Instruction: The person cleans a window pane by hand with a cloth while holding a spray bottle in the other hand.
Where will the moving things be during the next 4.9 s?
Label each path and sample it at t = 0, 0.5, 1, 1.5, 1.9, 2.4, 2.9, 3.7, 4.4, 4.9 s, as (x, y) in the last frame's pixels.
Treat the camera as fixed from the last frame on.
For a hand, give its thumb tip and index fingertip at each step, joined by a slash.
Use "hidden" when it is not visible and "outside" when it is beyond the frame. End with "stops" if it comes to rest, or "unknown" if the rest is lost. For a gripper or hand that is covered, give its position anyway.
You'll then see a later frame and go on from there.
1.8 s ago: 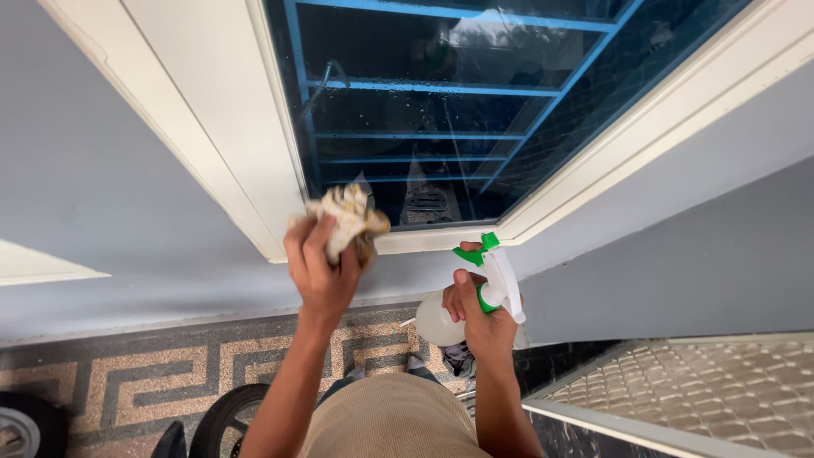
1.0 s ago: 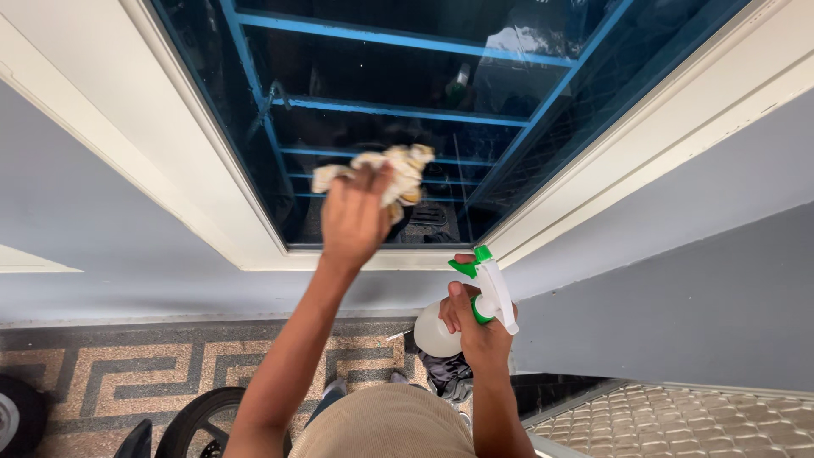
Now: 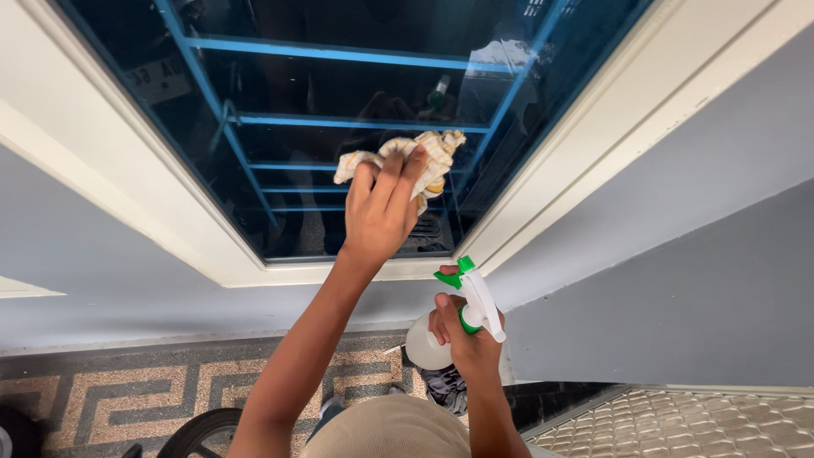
white and yellow checked cloth: (413, 163) (486, 194) (536, 130) (338, 132) (279, 166) (262, 95) (304, 140) (521, 125) (453, 111) (278, 107)
white spray bottle with green nozzle: (454, 317) (527, 327) (544, 323) (503, 321) (447, 318) (390, 312) (412, 318) (529, 317) (503, 314) (441, 312)
left hand: (403, 180)/(418, 149) (475, 211)/(493, 186) (514, 150)/(550, 114) (339, 149)/(328, 122) (281, 187)/(259, 164) (265, 135)/(240, 82) (302, 159)/(290, 133) (502, 157)/(530, 116) (439, 138)/(456, 94) (283, 130)/(252, 98)
right hand: (440, 295)/(443, 269) (515, 303)/(514, 279) (530, 302)/(527, 278) (486, 303)/(483, 276) (429, 300)/(428, 272) (374, 291)/(376, 265) (396, 296)/(402, 270) (516, 294)/(516, 271) (485, 294)/(485, 269) (423, 292)/(425, 267)

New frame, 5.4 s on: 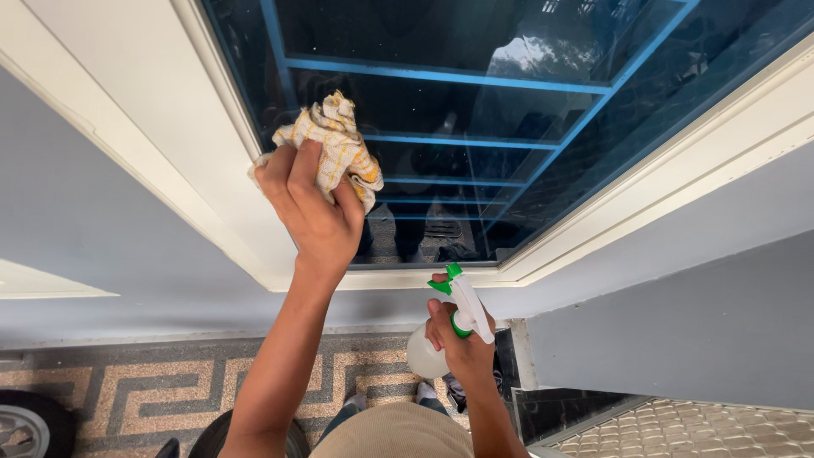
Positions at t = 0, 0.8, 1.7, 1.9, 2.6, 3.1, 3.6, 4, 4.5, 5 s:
white and yellow checked cloth: (331, 146) (499, 120) (593, 120) (561, 114) (323, 86) (339, 119) (410, 93) (503, 105) (604, 115) (504, 148)
white spray bottle with green nozzle: (450, 324) (527, 322) (550, 333) (538, 332) (473, 329) (448, 337) (485, 340) (538, 329) (572, 331) (564, 330)
left hand: (329, 169)/(313, 142) (477, 154)/(504, 109) (563, 147)/(608, 104) (533, 140)/(574, 95) (325, 120)/(308, 83) (334, 145)/(325, 101) (399, 123)/(407, 79) (482, 136)/(507, 90) (581, 142)/(621, 100) (491, 169)/(513, 134)
right hand: (431, 303)/(433, 278) (511, 301)/(510, 277) (533, 312)/(529, 288) (522, 311)/(520, 287) (451, 308)/(452, 283) (429, 316)/(432, 291) (468, 317)/(472, 292) (523, 307)/(523, 281) (555, 309)/(552, 283) (548, 309)/(544, 284)

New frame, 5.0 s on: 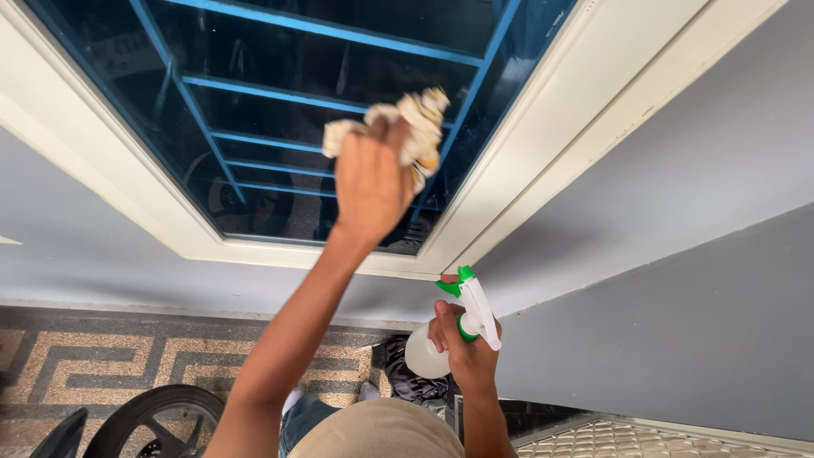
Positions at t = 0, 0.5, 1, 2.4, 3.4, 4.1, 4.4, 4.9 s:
white and yellow checked cloth: (401, 132) (319, 173) (232, 108) (261, 187) (371, 181) (458, 186) (445, 191) (345, 183)
white spray bottle with green nozzle: (453, 326) (429, 322) (376, 319) (311, 314) (427, 316) (484, 325) (474, 324) (411, 311)
left hand: (394, 155)/(403, 117) (321, 186)/(316, 161) (241, 130)/(213, 94) (266, 204)/(251, 180) (376, 200)/(369, 175) (451, 208)/(465, 180) (432, 210)/(447, 182) (344, 203)/(340, 174)
right hand: (440, 303)/(442, 278) (413, 301)/(417, 275) (361, 297)/(367, 273) (299, 290)/(310, 264) (415, 292)/(422, 268) (473, 302)/(475, 279) (461, 299)/(463, 278) (396, 289)/(402, 264)

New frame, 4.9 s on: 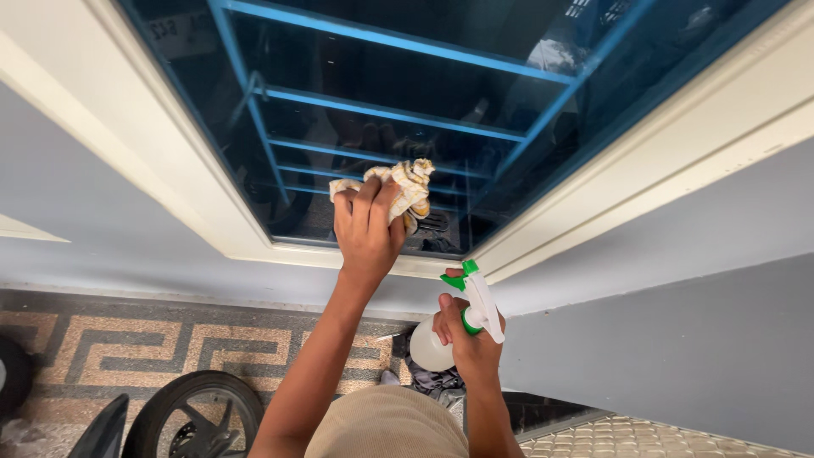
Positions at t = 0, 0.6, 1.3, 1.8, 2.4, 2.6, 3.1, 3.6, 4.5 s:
white and yellow checked cloth: (394, 188) (283, 148) (305, 189) (300, 216) (299, 242) (295, 226) (338, 224) (332, 213) (364, 238)
white spray bottle with green nozzle: (458, 319) (397, 314) (367, 325) (367, 331) (370, 326) (370, 325) (379, 324) (403, 329) (433, 334)
left hand: (391, 208)/(392, 180) (285, 165)/(265, 143) (306, 207)/(296, 184) (297, 227)/(291, 213) (301, 254)/(298, 239) (297, 237)/(290, 221) (345, 243)/(338, 221) (336, 229)/(329, 208) (370, 254)/(367, 234)
right hand: (443, 296)/(448, 271) (382, 292)/(390, 266) (353, 301)/(362, 275) (354, 308)/(362, 282) (358, 304)/(364, 278) (356, 304)/(363, 278) (366, 302)/(372, 276) (389, 305)/(396, 280) (421, 310)/(426, 282)

